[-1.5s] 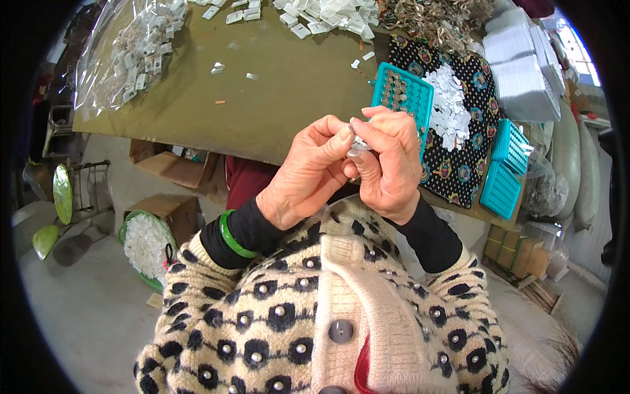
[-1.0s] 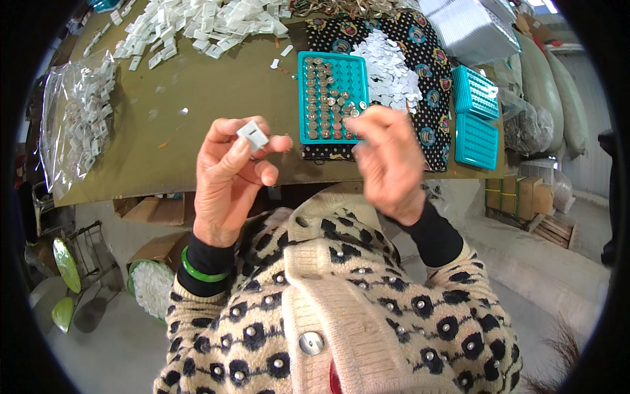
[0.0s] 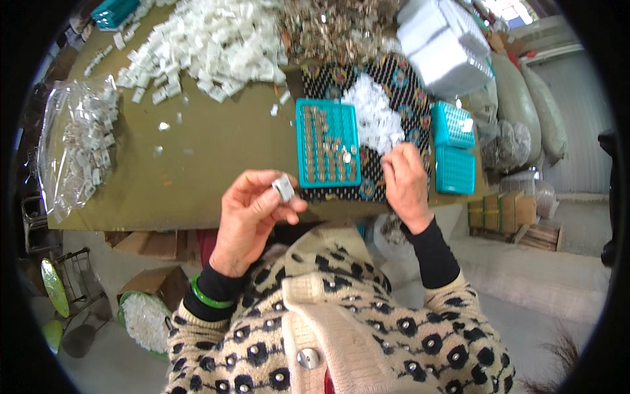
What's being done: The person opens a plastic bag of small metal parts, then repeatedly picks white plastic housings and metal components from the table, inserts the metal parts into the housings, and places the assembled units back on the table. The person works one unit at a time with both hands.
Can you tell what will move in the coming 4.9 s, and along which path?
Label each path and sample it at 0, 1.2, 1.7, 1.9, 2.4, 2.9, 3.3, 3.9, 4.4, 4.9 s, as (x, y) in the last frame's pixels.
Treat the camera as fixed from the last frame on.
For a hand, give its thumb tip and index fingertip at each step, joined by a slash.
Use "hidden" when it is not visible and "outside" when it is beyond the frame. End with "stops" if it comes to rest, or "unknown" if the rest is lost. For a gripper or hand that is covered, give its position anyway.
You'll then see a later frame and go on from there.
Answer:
white plastic housing: (283, 188) (290, 185) (290, 195) (283, 192) (264, 192) (266, 193) (250, 184) (206, 172) (198, 181) hidden
small circuit board with coiled LED wire: hidden hidden hidden hidden hidden (316, 29) (293, 62) (220, 146) (220, 149) (232, 160)
small white insulating tab: (385, 155) (294, 180) (293, 189) hidden hidden hidden hidden hidden hidden hidden
left hand: (272, 190)/(276, 176) (277, 180)/(288, 172) (282, 190)/(286, 185) (273, 186)/(280, 179) (259, 187)/(266, 174) (258, 184)/(268, 176) (251, 174)/(257, 169) (229, 156)/(223, 146) (218, 163)/(216, 151) (215, 174)/(222, 172)
right hand: (387, 164)/(390, 161) (307, 179)/(299, 177) (304, 188)/(298, 188) (296, 183)/(296, 177) (290, 37)/(298, 38) (318, 19)/(316, 29) (297, 50)/(296, 62) (235, 145)/(230, 129) (233, 155)/(222, 145) (246, 161)/(238, 157)

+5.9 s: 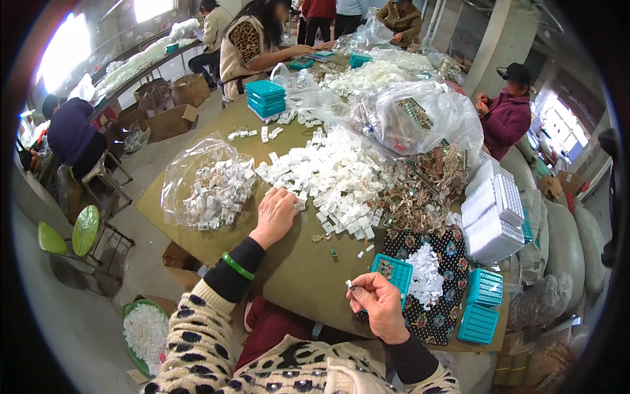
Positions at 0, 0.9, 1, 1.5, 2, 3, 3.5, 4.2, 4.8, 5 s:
white plastic housing: hidden hidden hidden (310, 284) (320, 280) (312, 283) (310, 285) (313, 299) (310, 288) (312, 288)
white plastic housing: hidden (314, 276) (315, 273) (329, 271) (339, 271) (330, 275) stops
small circuit board with coiled LED wire: (349, 285) (324, 286) (327, 283) (343, 277) (346, 277) (337, 285) stops
left hand: (294, 209)/(294, 203) (320, 286)/(324, 268) (314, 282)/(322, 268) (324, 287)/(328, 271) (338, 285)/(336, 272) (332, 287)/(329, 281) (331, 286)/(325, 278) (324, 280)/(329, 277) (329, 284)/(324, 269) (332, 285)/(325, 271)
right hand: (354, 288)/(351, 284) (329, 292)/(327, 289) (331, 288)/(330, 285) (348, 282)/(349, 279) (350, 282)/(351, 281) (346, 292)/(344, 287) (342, 295)/(342, 290) (339, 290)/(341, 293) (342, 300)/(344, 299) (346, 297)/(346, 296)

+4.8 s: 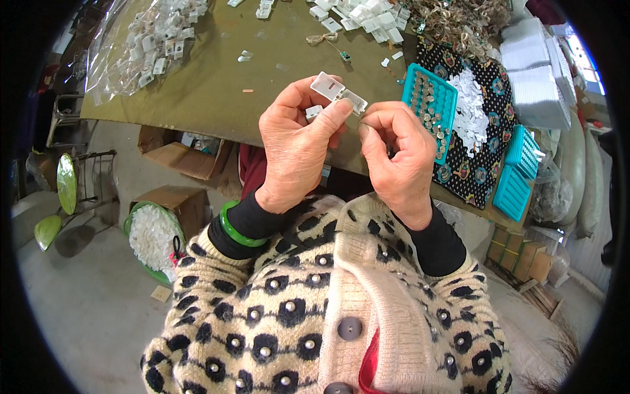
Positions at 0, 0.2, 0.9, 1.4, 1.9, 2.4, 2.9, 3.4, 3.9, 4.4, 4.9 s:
white plastic housing: (314, 113) (317, 114) (318, 131) (334, 128) (348, 125) (362, 123) (358, 125) (355, 132) (352, 137) (367, 146) (373, 147)
white plastic housing: (339, 94) (342, 95) (332, 96) (326, 105) (355, 133) (386, 112) (392, 111) (391, 118) (383, 127) (401, 113) (402, 115)
small circuit board with coiled LED wire: (346, 98) (351, 101) (341, 102) (329, 118) (349, 138) (382, 119) (387, 119) (387, 127) (378, 132) (396, 121) (396, 122)
silver button battery: hidden hidden hidden hidden hidden (427, 114) (405, 127) (397, 125) stops
silver button battery: hidden hidden hidden hidden hidden hidden hidden hidden hidden (437, 129) (411, 122)
left hand: (345, 104)/(334, 81) (349, 106)/(336, 84) (329, 100)/(330, 80) (318, 115)/(326, 100) (352, 145)/(356, 130) (383, 124)/(385, 105) (388, 133)/(387, 107) (387, 137)/(385, 117) (381, 135)/(377, 128) (387, 120)/(396, 107) (387, 124)/(394, 112)
right hand: (366, 130)/(371, 129) (373, 125)/(376, 124) (352, 122)/(363, 128) (404, 132)/(406, 122) (449, 129)/(450, 129) (437, 124)/(435, 117) (409, 135)/(417, 127) (403, 130)/(407, 122) (444, 132)/(444, 124) (441, 131)/(444, 127) (414, 123)/(421, 117)

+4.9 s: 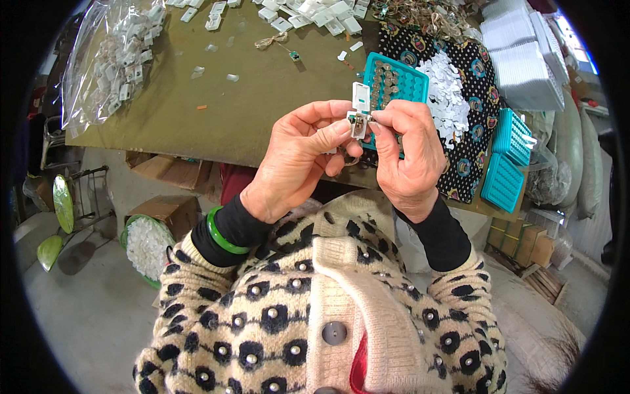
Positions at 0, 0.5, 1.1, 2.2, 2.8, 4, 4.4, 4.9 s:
white plastic housing: (331, 150) (314, 136) hidden hidden (312, 137) (315, 146) (317, 151) (308, 144)
white plastic housing: (360, 111) (353, 122) (336, 125) (345, 151) (332, 140) (346, 147) (348, 152) (344, 147)
small circuit board with coiled LED wire: (354, 120) (348, 131) (327, 131) hidden hidden hidden hidden hidden
small white insulating tab: hidden hidden hidden hidden (449, 143) (354, 144) (357, 143) (351, 140)
silver button battery: (360, 121) (348, 125) (332, 130) hidden hidden hidden hidden hidden
silver button battery: (370, 118) (353, 127) (331, 139) hidden hidden hidden hidden hidden
left hand: (343, 124)/(353, 109) (337, 134)/(343, 119) (315, 133)/(324, 119) (328, 133)/(330, 144) (321, 140)/(325, 125) (334, 139)/(348, 129) (339, 150)/(349, 138) (330, 139)/(341, 134)
right hand: (375, 119)/(380, 112) (358, 131)/(364, 119) (353, 113)/(347, 94) (331, 155)/(340, 130) (450, 147)/(453, 139) (363, 147)/(364, 143) (363, 157)/(368, 147) (362, 145)/(364, 143)

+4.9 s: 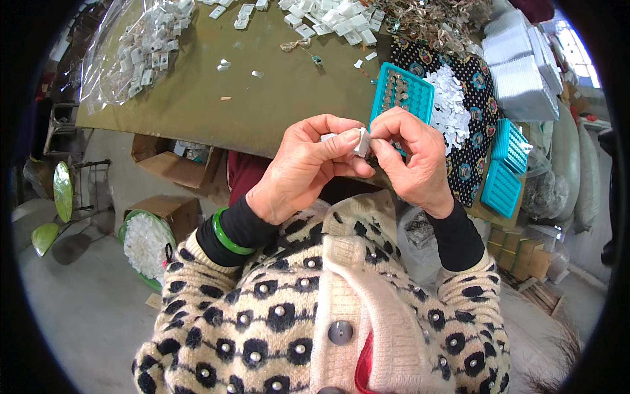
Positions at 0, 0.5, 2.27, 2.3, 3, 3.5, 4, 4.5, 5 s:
white plastic housing: (329, 138) (314, 141) hidden hidden hidden hidden hidden hidden hidden
white plastic housing: (361, 142) (339, 123) (326, 150) (327, 154) (341, 181) hidden hidden hidden hidden
white plastic housing: hidden hidden hidden hidden hidden hidden (260, 32) (316, 104) (310, 110)
small circuit board with coiled LED wire: (305, 50) (305, 50) (351, 126) (351, 126) (377, 165) (388, 141) (503, 94) hidden hidden
left hand: (350, 134)/(358, 131) (321, 113)/(340, 102) (331, 122)/(335, 130) (334, 126)/(335, 134) (368, 156)/(366, 166) (254, 23)/(243, 28) (253, 43)/(242, 46) (305, 114)/(311, 103) (303, 115)/(309, 105)
right hand: (377, 142)/(380, 139) (354, 74)/(337, 64) (355, 133)/(362, 121) (359, 134)/(367, 124) (389, 166)/(395, 164) (402, 148)/(399, 139) (527, 96)/(509, 95) unknown

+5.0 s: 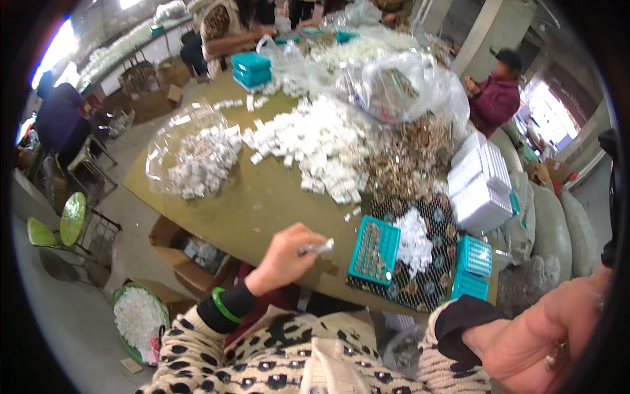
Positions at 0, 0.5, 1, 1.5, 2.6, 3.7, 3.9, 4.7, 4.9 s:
white plastic housing: hidden (310, 255) (304, 249) (306, 250) (305, 263) (307, 273) (319, 273) (335, 265) (333, 265)
white plastic housing: (320, 247) (320, 233) (328, 241) (334, 240) (313, 239) (327, 268) (337, 272) (359, 257) (358, 256)
small circuit board with coiled LED wire: (555, 357) (347, 243) (337, 249) (338, 252) (320, 246) (325, 273) (333, 275) (355, 264) (355, 262)
left hand: (315, 250)/(320, 243) (313, 245)/(320, 232) (321, 254)/(324, 240) (329, 254)/(328, 243) (314, 245)/(314, 238) (324, 275)/(328, 269) (333, 280)/(332, 271) (353, 269)/(357, 256) (354, 269)/(357, 254)
right hand: (570, 325)/(587, 307) (353, 248)/(354, 241) (342, 252)/(342, 250) (343, 256)/(344, 255) (331, 257)/(335, 253) (394, 269)/(395, 261) (393, 271)/(394, 264) (394, 279)/(392, 273) (391, 276)/(392, 271)

